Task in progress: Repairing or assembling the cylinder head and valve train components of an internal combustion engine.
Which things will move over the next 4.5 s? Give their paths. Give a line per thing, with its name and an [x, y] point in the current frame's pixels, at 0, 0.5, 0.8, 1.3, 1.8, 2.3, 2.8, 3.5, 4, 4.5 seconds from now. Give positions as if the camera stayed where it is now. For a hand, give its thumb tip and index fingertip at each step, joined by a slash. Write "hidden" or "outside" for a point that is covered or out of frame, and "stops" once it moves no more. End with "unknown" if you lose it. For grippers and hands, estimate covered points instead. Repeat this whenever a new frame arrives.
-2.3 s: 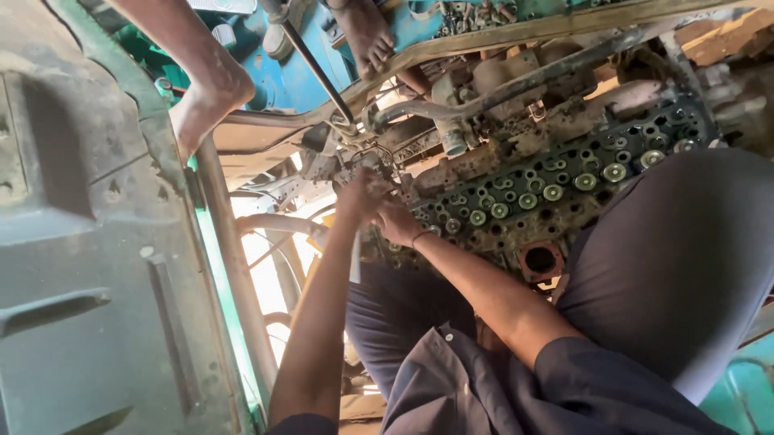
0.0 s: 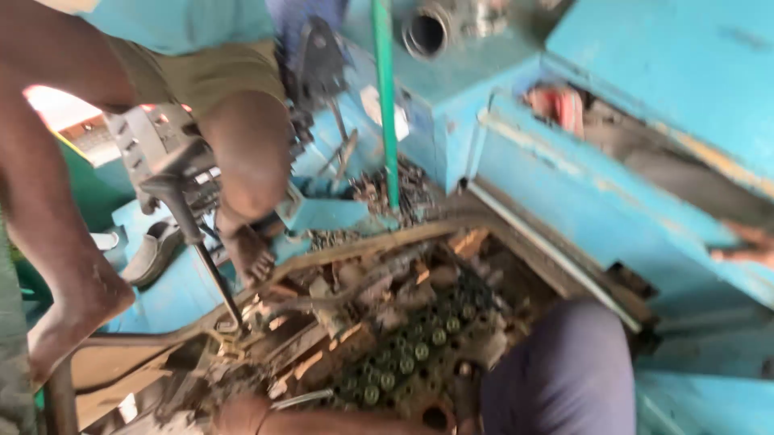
steel T-handle socket wrench: [296, 400] [249, 402] [284, 395] [346, 382] [411, 369] [406, 389] [432, 391] [438, 398] [430, 397] [426, 400]
right hand: [217, 427]/[231, 417] [250, 425]/[302, 406] [257, 375]/[299, 384] [366, 289]/[370, 304] [404, 385]/[410, 391] [410, 397]/[414, 391] [432, 402]/[434, 395] [433, 403]/[438, 402] [427, 405]/[430, 403] [427, 411]/[427, 404]

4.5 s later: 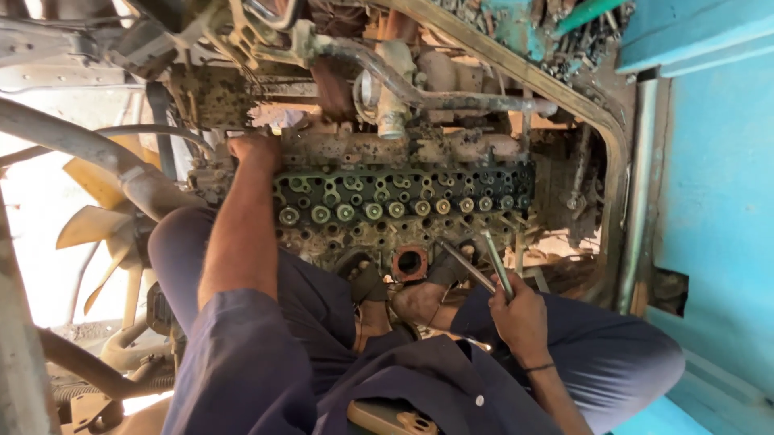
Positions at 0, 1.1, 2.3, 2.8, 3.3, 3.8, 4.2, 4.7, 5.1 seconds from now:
steel T-handle socket wrench: [502, 278] [512, 275] [517, 268] [519, 249] [520, 237] [504, 270] [496, 287] [502, 291] [504, 295]
left hand: [273, 158]/[267, 150] [283, 159]/[277, 148] [289, 166]/[284, 156] [297, 138]/[291, 140] [308, 126]/[303, 120] [294, 151]/[289, 134] [269, 171]/[260, 156] [277, 181]/[271, 168] [283, 154]/[276, 150]
right hand: [498, 287]/[497, 279] [506, 283]/[503, 278] [513, 277]/[509, 273] unknown

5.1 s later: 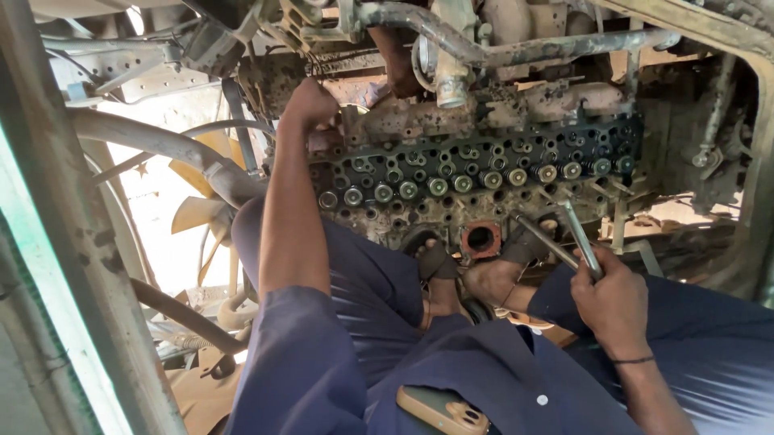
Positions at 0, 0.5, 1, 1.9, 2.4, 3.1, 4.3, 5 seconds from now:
steel T-handle socket wrench: [585, 250] [582, 251] [580, 256] [581, 254] [587, 251] [578, 246] [519, 180] [473, 132]
left hand: [338, 118]/[332, 115] [393, 94]/[389, 94] [376, 139]/[381, 139] [375, 140]/[369, 139] [368, 139]/[364, 135] [545, 61]/[529, 65] [372, 139]/[360, 128] [378, 107]/[334, 76]
right hand: [582, 260]/[581, 250] [580, 262]/[584, 250] [582, 267]/[584, 256] [582, 270]/[582, 257] [587, 268]/[587, 256] [587, 262]/[589, 248] [511, 198]/[510, 202] [460, 148]/[458, 152]

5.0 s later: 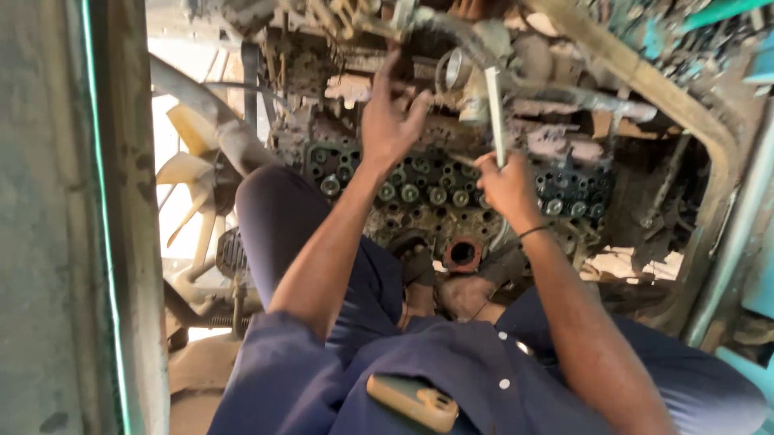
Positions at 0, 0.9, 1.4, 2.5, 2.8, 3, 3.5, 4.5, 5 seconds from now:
steel T-handle socket wrench: [498, 147] [529, 182] [540, 180] [536, 185] [535, 184] [520, 183] [534, 186] [548, 195] [584, 173]
left hand: [424, 95]/[394, 52] [513, 191]/[528, 167] [514, 185]/[528, 166] [509, 184]/[522, 170] [515, 181]/[522, 172] [507, 188]/[523, 165] [518, 203]/[514, 170] [517, 199]/[525, 177] [447, 147]/[446, 147]
right hand: [483, 159]/[478, 163] [563, 148]/[549, 154] [561, 232]/[570, 241] [553, 183]/[550, 155] [585, 227]/[568, 204] [532, 202]/[503, 171] [529, 233]/[510, 222] [535, 217]/[563, 180] [573, 167]/[575, 163]

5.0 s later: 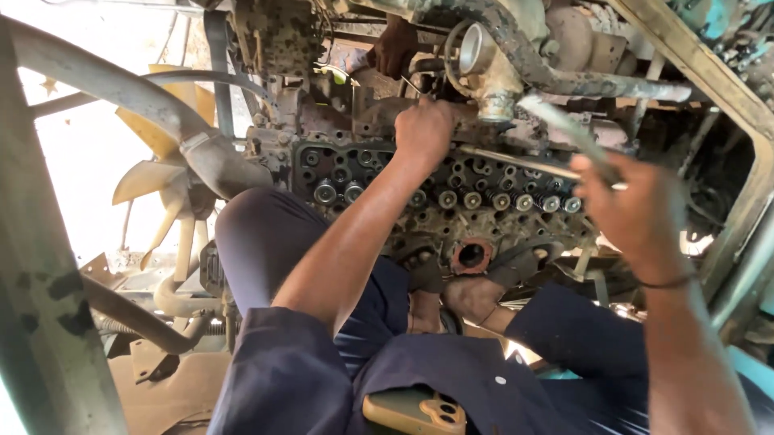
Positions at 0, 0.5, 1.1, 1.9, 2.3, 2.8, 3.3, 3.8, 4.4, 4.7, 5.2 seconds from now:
steel T-handle socket wrench: [595, 169] [646, 190] [595, 173] [572, 193] [597, 196] [591, 196] [575, 199] [564, 212] [580, 211] [574, 210] [584, 208]
left hand: [435, 124]/[434, 123] [435, 132]/[434, 133] [438, 134]/[437, 137] [481, 138]/[452, 135] [593, 202]/[575, 155] [568, 211]/[599, 181] [552, 205]/[573, 193] [553, 208]/[585, 206] [541, 199]/[558, 194] [550, 208]/[558, 197] [557, 218]/[564, 183]
right hand: [584, 163]/[586, 155] [635, 170]/[630, 187] [578, 157]/[577, 177] [543, 208]/[573, 168] [652, 189]/[623, 186] [603, 172]/[600, 160] [592, 205]/[583, 167] [568, 233]/[558, 200] [605, 279]/[573, 257] [555, 233]/[546, 225] [561, 235]/[540, 211]

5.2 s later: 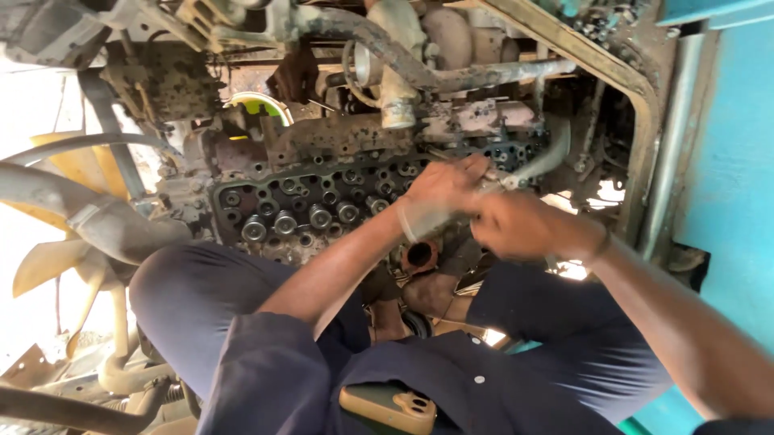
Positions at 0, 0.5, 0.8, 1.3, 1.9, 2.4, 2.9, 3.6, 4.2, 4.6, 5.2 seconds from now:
steel T-handle socket wrench: [503, 184] [505, 184] [514, 156] [568, 206] [508, 262] [503, 260] [499, 253] [508, 251] [515, 257] stops
left hand: [484, 197]/[482, 162] [471, 189]/[491, 162] [439, 170]/[464, 162] [401, 144]/[413, 127] [405, 130]/[405, 131] [391, 128]/[395, 136] [459, 123]/[446, 118] [360, 136]/[351, 140] [380, 125]/[368, 122] [322, 132]/[329, 121] [348, 142]/[340, 148]
right hand: [488, 217]/[465, 197] [466, 257]/[472, 249] [490, 156]/[497, 148] [550, 214]/[545, 224] [514, 275]/[511, 274] [511, 272]/[511, 270] [508, 269]/[510, 259] [513, 266]/[514, 262] [519, 269]/[516, 267] [516, 269]/[513, 268] [517, 267]/[518, 263]

